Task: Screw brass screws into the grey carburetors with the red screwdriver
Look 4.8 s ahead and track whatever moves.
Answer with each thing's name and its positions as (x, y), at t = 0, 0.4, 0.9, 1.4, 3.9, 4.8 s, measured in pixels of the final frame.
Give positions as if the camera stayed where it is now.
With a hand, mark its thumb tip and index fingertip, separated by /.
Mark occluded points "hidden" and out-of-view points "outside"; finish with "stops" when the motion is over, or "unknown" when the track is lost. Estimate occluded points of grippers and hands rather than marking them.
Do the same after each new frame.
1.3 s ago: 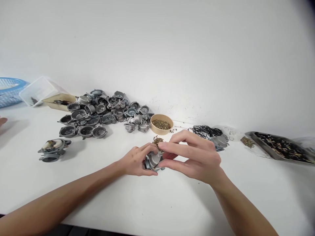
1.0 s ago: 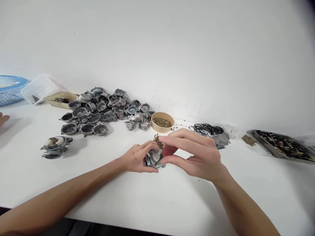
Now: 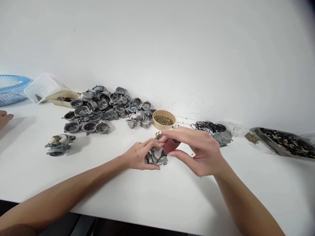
red-handled screwdriver: (169, 147) (169, 145) (167, 143) (203, 128) (185, 143) (185, 143)
grey carburetor: (157, 157) (156, 156) (158, 157) (158, 157) hidden (239, 155)
left hand: (159, 170)/(158, 148) (160, 169)/(159, 148) (160, 168)/(158, 148) (158, 168)/(159, 150) (158, 166)/(167, 159) (157, 166)/(167, 161)
right hand: (171, 150)/(162, 132) (168, 152)/(162, 135) (164, 146)/(161, 135) (205, 130)/(212, 128) unknown

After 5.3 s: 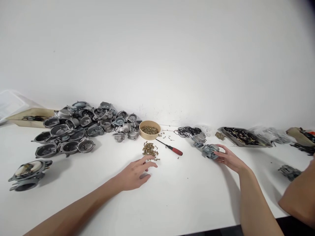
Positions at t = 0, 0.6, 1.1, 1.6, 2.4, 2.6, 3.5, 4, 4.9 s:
grey carburetor: (29, 175) (29, 175) (29, 175) (29, 175) (29, 175) (29, 175) (49, 164) (149, 165) (148, 165)
left hand: (148, 173)/(156, 169) (148, 175)/(152, 177) (147, 175)/(152, 177) (147, 175)/(150, 177) (153, 167)/(153, 163) (99, 129)/(97, 127) (66, 160)/(57, 160) (148, 181)/(154, 151) (92, 150)/(89, 134)
right hand: (214, 151)/(213, 145) (206, 155)/(213, 143) (208, 126)/(209, 123) unknown

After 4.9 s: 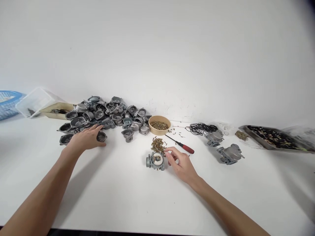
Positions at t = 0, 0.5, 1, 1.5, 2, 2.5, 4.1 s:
grey carburetor bowl cover: (101, 136) (103, 137) (111, 139) (112, 139) (117, 142) stops
left hand: (105, 142)/(103, 127) (106, 141)/(107, 133) (111, 144)/(115, 135) (112, 144)/(116, 135) (120, 146)/(122, 139) (121, 146)/(123, 139) (89, 122)/(83, 119)
right hand: (167, 153)/(165, 154) (167, 154)/(164, 156) (165, 155)/(162, 157) (164, 157)/(161, 158) (219, 151)/(215, 146) (216, 157)/(208, 153) (175, 150)/(176, 136)

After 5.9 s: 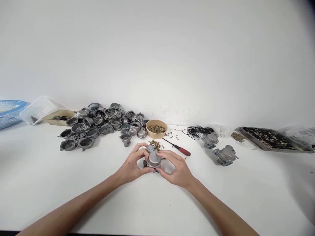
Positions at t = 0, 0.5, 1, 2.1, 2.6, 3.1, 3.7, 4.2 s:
small black clip: hidden hidden hidden (119, 141) (55, 118) outside outside hidden
left hand: (154, 169)/(146, 162) (152, 172)/(147, 161) (140, 148)/(140, 144) (133, 140)/(134, 137) (74, 118)/(71, 116) (39, 138)/(16, 143) (143, 155)/(146, 152) (146, 147)/(149, 147)
right hand: (159, 167)/(157, 155) (174, 139)/(173, 136) unknown

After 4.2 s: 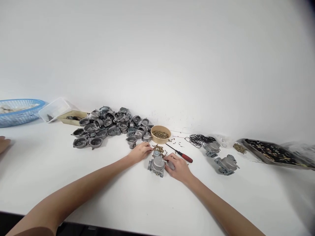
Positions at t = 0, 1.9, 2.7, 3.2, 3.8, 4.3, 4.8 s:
black rubber O-ring: hidden hidden hidden (214, 135) (173, 125) (144, 138) (54, 131)
left hand: (150, 150)/(152, 151) (151, 148)/(152, 150) (151, 148)/(153, 150) (150, 148)/(152, 151) (153, 136)/(153, 125) (147, 134)/(146, 129) (60, 125)/(56, 130)

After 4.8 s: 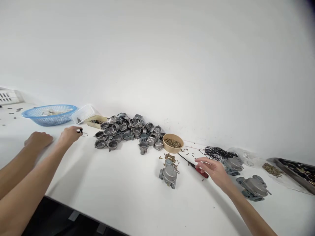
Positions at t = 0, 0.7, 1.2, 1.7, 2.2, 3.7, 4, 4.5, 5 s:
red-handled screwdriver: (195, 167) (194, 167) (197, 168) (197, 166) (197, 167) (193, 165) (194, 167) (189, 165) (195, 168)
left hand: (88, 128)/(84, 132) (158, 153)/(158, 152) (146, 147)/(146, 144) (153, 153)/(154, 150) (158, 166)/(160, 166) (160, 162)/(162, 165) (158, 161)/(161, 163) (158, 151)/(159, 148) (158, 149)/(159, 146)
right hand: (198, 161)/(195, 163) (198, 171)/(194, 163) (202, 173)/(200, 169) (203, 170)/(201, 167) (201, 172)/(199, 168) (195, 165)/(193, 165) (198, 166)/(196, 166) (190, 159)/(187, 159) (156, 150)/(156, 148)

